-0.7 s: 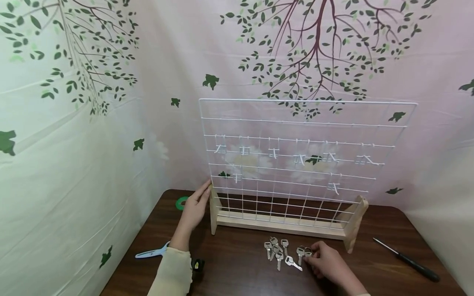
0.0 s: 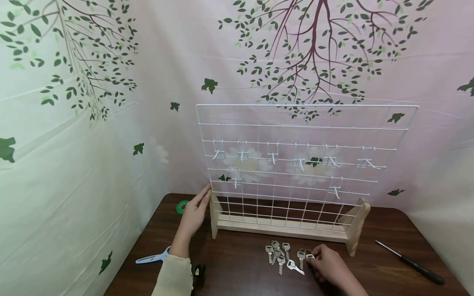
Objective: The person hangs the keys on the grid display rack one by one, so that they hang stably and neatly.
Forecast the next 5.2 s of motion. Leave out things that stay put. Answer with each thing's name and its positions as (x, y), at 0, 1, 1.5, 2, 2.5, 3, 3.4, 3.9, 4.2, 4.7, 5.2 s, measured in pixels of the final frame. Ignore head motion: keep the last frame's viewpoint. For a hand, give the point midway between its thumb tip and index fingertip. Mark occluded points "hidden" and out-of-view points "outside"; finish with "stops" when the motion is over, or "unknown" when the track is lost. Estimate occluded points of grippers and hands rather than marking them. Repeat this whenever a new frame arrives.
silver key with ring: (310, 259) (311, 263) (312, 262) (300, 247) (262, 225) (233, 199) (219, 180) (213, 172) (215, 173) (219, 173) (219, 171)
right hand: (315, 262) (315, 263) (314, 262) (302, 246) (265, 223) (236, 197) (219, 178) (214, 169) (215, 170) (218, 170) (223, 173)

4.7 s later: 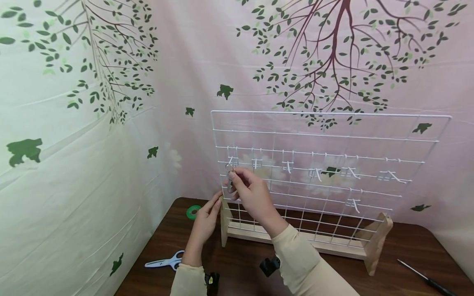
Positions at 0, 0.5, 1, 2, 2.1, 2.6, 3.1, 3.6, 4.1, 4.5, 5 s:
right hand: (231, 176) (236, 179) (272, 195) (325, 258) (325, 262) (319, 272) (316, 273) stops

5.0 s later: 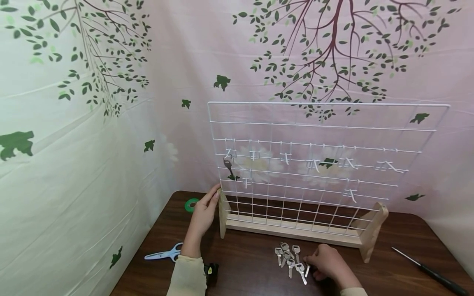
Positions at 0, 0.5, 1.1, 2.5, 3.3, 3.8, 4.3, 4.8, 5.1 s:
silver key with ring: (308, 267) (310, 267) (300, 251) (249, 206) (242, 200) (244, 199) (246, 194) (246, 190) (246, 190)
right hand: (314, 266) (313, 266) (303, 247) (250, 202) (244, 195) (245, 195) (250, 194) (266, 201) (285, 208)

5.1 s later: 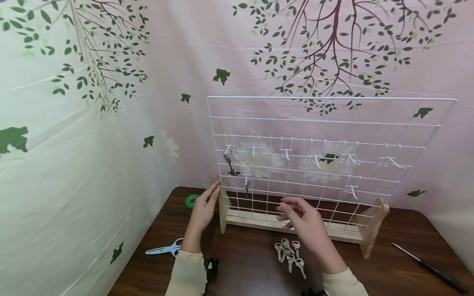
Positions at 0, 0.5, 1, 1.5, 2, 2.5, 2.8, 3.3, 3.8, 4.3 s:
right hand: (285, 204) (301, 225) (305, 241) (302, 249) (301, 248) stops

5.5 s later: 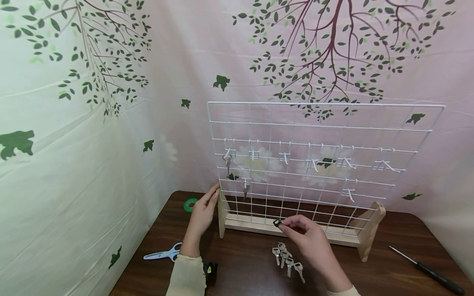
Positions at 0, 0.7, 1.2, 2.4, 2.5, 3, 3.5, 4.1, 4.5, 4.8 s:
silver key with ring: (278, 224) (267, 214) (259, 215) (249, 169) (249, 168) (250, 167) stops
right hand: (285, 228) (274, 218) (267, 216) (257, 168) (257, 166) (258, 166) (260, 168) (269, 179) (285, 205) (291, 226)

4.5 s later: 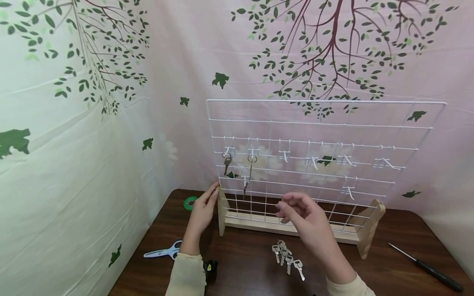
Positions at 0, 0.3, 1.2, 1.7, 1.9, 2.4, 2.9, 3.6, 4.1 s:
silver key with ring: (281, 245) (281, 245) (282, 246) (281, 246) (281, 246) (281, 245) (282, 246) (282, 240) (276, 217)
right hand: (285, 204) (291, 225) (288, 251) (288, 247) (288, 248) (287, 250) (288, 249) (283, 240) (276, 211)

